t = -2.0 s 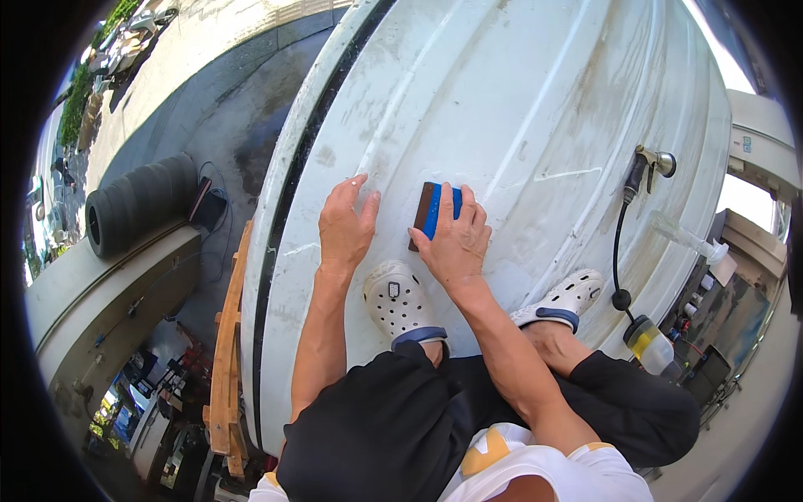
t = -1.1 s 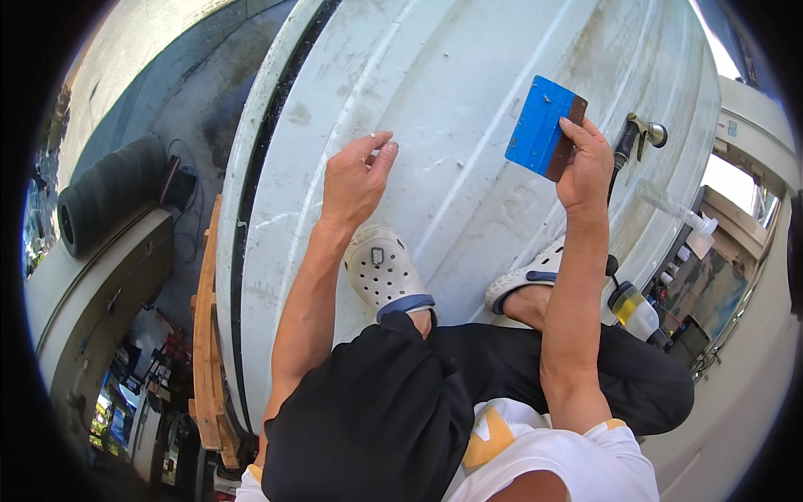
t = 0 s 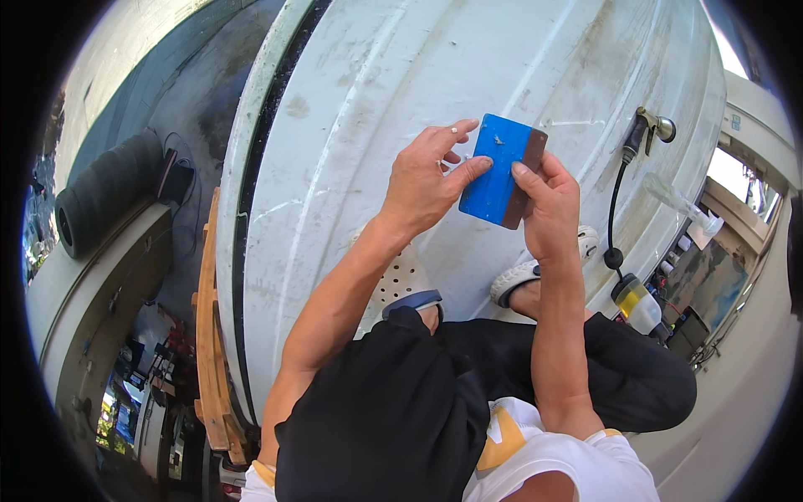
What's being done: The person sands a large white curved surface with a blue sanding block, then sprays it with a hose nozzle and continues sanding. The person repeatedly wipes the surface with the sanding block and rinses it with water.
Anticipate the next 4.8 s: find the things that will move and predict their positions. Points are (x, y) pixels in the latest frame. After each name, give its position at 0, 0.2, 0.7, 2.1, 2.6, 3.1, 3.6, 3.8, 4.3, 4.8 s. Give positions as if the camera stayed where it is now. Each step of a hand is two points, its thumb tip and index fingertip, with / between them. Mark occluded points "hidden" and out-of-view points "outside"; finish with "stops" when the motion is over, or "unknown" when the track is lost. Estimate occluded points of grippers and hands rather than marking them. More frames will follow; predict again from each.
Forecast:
blue scraper block with brown edge: (503, 171) (489, 172) (466, 173) (563, 104) (707, 198) (653, 132) (615, 108) (620, 109) (608, 88) (614, 99)
left hand: (485, 158)/(476, 126) (486, 150)/(476, 118) (442, 130)/(439, 123) (325, 76)/(311, 58) (325, 18)/outside outside outside outside outside outside
right hand: (518, 162)/(514, 144) (503, 163)/(499, 142) (477, 170)/(469, 152) (570, 82)/(566, 84) (702, 176)/(706, 176) (657, 113)/(655, 116) (618, 93)/(619, 108) (617, 92)/(622, 106) (609, 71)/(614, 86) (612, 81)/(615, 96)

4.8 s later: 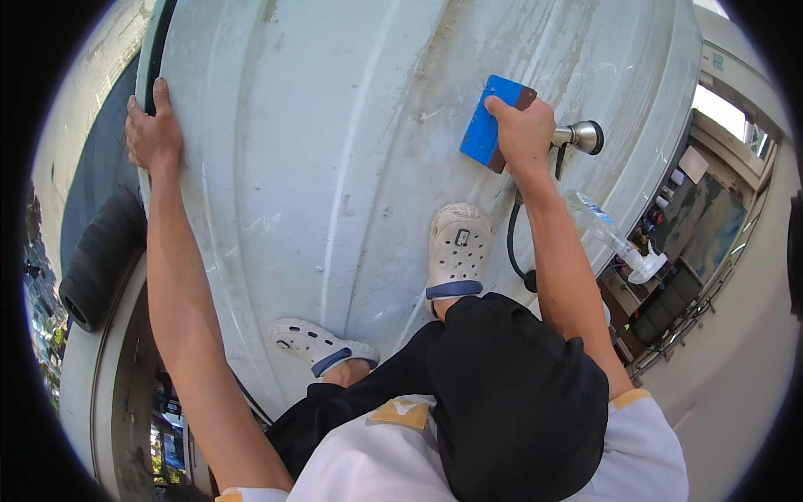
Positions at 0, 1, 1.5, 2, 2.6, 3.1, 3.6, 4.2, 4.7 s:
blue scraper block with brown edge: (497, 123) (486, 105) (472, 88) (452, 65) (481, 103) (454, 79) (390, 42) (454, 131) (496, 135)
right hand: (492, 98)/(500, 116) (477, 77)/(489, 97) (460, 59)/(473, 79) (449, 43)/(462, 64) (474, 68)/(476, 84) (444, 48)/(460, 66) (380, 20)/(402, 38) (448, 101)/(461, 121) (486, 107)/(493, 128)

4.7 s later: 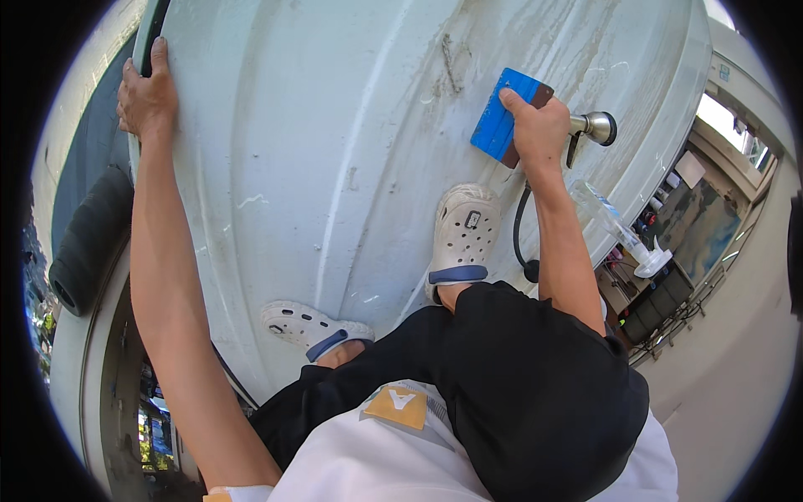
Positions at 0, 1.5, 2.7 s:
blue scraper block with brown edge: (511, 118) (473, 122) (483, 134)
right hand: (503, 88)/(508, 111) (466, 92)/(478, 114) (476, 103)/(483, 126)

